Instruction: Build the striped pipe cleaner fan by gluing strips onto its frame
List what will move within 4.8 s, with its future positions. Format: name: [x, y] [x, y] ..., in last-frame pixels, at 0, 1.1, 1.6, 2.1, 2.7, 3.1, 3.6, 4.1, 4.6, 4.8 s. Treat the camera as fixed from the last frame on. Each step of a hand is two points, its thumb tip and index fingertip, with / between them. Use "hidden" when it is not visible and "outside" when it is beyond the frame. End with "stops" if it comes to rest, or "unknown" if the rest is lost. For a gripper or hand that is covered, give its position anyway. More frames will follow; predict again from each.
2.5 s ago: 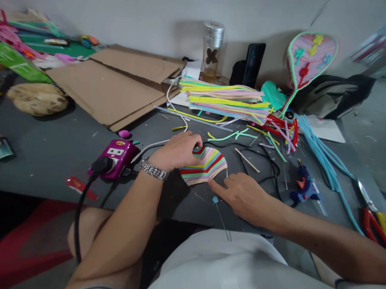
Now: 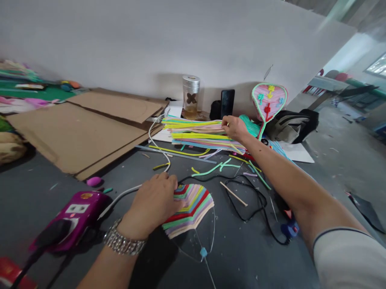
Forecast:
light pink pipe cleaner: hidden hidden [210, 194] [212, 216] [209, 220] [209, 220] [213, 221] [221, 221] [223, 227] [224, 225]
left hand: [182, 199]/[175, 191] [184, 200]/[174, 190] [183, 199]/[174, 190] [187, 203]/[176, 189] [186, 203]/[176, 190] [169, 192]/[169, 192] [158, 256]/[162, 250] [170, 247]/[175, 246] [170, 249]/[172, 250] [163, 258]/[159, 270]

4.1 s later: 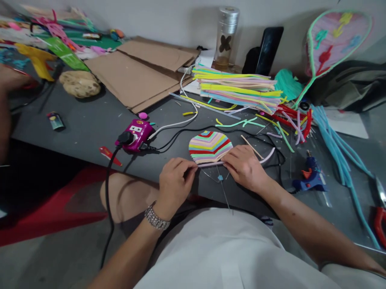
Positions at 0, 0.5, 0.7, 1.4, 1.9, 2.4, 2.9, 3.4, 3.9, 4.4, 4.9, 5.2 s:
striped pipe cleaner fan on wire frame: [212, 149] [212, 149] [212, 149] [211, 147] [202, 145] [202, 143] [202, 140] [202, 139] [205, 139] [207, 138] [204, 129] [216, 137]
light pink pipe cleaner: [235, 162] [236, 166] [237, 166] [237, 166] [236, 171] [238, 170] [236, 170] [236, 170] [237, 171] [238, 170] [229, 163] [243, 171]
left hand: [193, 167]/[196, 169] [194, 167]/[194, 169] [188, 170]/[186, 176] [188, 167]/[191, 161] [192, 162]/[187, 157] [191, 154]/[187, 156] [189, 151]/[187, 155] [195, 152]/[187, 152] [196, 151]/[189, 152] [197, 147]/[190, 148] [182, 145]/[176, 147] [192, 156]/[186, 155]
right hand: [224, 161]/[223, 164] [223, 163]/[219, 167] [224, 162]/[220, 167] [219, 163]/[216, 166] [206, 164]/[207, 166] [205, 162]/[204, 165] [204, 160]/[205, 164] [205, 158]/[206, 161] [205, 159]/[206, 163] [208, 158]/[208, 163] [206, 173]/[209, 165] [212, 159]/[212, 160]

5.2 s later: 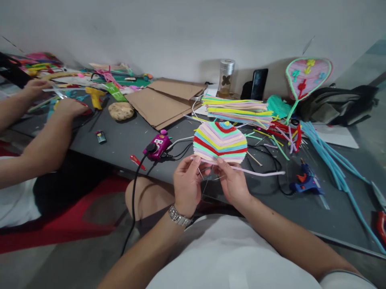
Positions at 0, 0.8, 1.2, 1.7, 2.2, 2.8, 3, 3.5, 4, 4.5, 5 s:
striped pipe cleaner fan on wire frame: [220, 145] [219, 147] [221, 149] [224, 149] [225, 149] [226, 149] [226, 149] stops
light pink pipe cleaner: [240, 169] [244, 172] [247, 173] [256, 175] [259, 177] [264, 181] [264, 181] [263, 180] [262, 179] [260, 176] [258, 177]
right hand: [217, 159]/[217, 162] [213, 164]/[215, 162] [214, 164]/[215, 158] [216, 164]/[218, 158] [216, 165]/[217, 161] [217, 165]/[217, 162] [216, 166]/[217, 161] [216, 166]/[216, 162] [216, 166]/[216, 166] [217, 164]/[218, 167] [215, 167]/[216, 166]

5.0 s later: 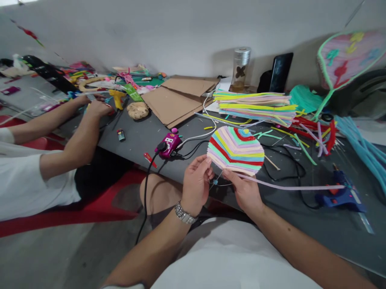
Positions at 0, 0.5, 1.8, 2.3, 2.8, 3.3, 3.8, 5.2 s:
striped pipe cleaner fan on wire frame: [233, 153] [233, 152] [224, 157] [221, 161] [219, 160] [218, 159] [218, 159] [222, 161]
light pink pipe cleaner: [274, 186] [277, 186] [252, 161] [246, 167] [250, 170] [248, 160] [243, 154] [243, 165]
left hand: [214, 159]/[210, 159] [215, 158]/[210, 162] [212, 169]/[213, 166] [211, 170]/[213, 169] [211, 171]/[212, 170] [210, 170]/[212, 171] [211, 170]/[212, 171] [214, 171]/[212, 170]
right hand: [223, 170]/[225, 169] [223, 169]/[226, 171] [221, 173]/[227, 175] [248, 170]/[247, 171] [228, 172]/[227, 176] [228, 171]/[224, 175] [222, 172]/[221, 175] [242, 166]/[239, 170]

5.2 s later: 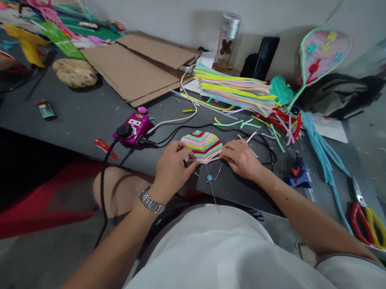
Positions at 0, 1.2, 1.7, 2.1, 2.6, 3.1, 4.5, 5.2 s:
striped pipe cleaner fan on wire frame: [204, 149] [204, 147] [205, 147] [202, 150] [203, 152] [197, 159] [215, 150] [204, 168]
light pink pipe cleaner: [226, 153] [227, 149] [228, 148] [227, 150] [225, 149] [225, 149] [230, 151] [225, 168]
left hand: [195, 160]/[193, 159] [205, 159]/[206, 159] [205, 158]/[207, 159] [196, 140]/[198, 141] [219, 149]/[218, 141] [217, 154]/[216, 143] [232, 155]/[227, 159] [208, 187]/[211, 192]
right hand: [224, 154]/[221, 159] [226, 150]/[224, 153] [227, 150]/[225, 152] [226, 150]/[225, 151] [226, 149]/[224, 151] [226, 148]/[223, 150] [231, 161]/[233, 154] [238, 163]/[233, 165]

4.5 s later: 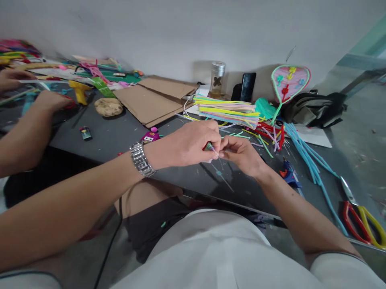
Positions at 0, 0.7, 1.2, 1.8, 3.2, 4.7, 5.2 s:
striped pipe cleaner fan on wire frame: [204, 151] [200, 171] [197, 179] [202, 184] [167, 152] [206, 179] [206, 180]
light pink pipe cleaner: [215, 151] [217, 169] [222, 175] [224, 174] [155, 122] [225, 163] [208, 165]
blue hot glue gun: [290, 175] [290, 175] [290, 175] [290, 175] [290, 175] [306, 164] [263, 148]
left hand: [216, 154]/[213, 157] [203, 184]/[206, 189] [192, 163]/[194, 159] [201, 163]/[203, 160] [161, 134]/[159, 131] [202, 160]/[205, 158] [202, 161]/[204, 161]
right hand: [214, 156]/[218, 154] [229, 167]/[226, 169] [220, 164]/[217, 165] [209, 164]/[208, 166] [181, 214]/[177, 188] [301, 175]/[304, 178] [251, 156]/[251, 159]

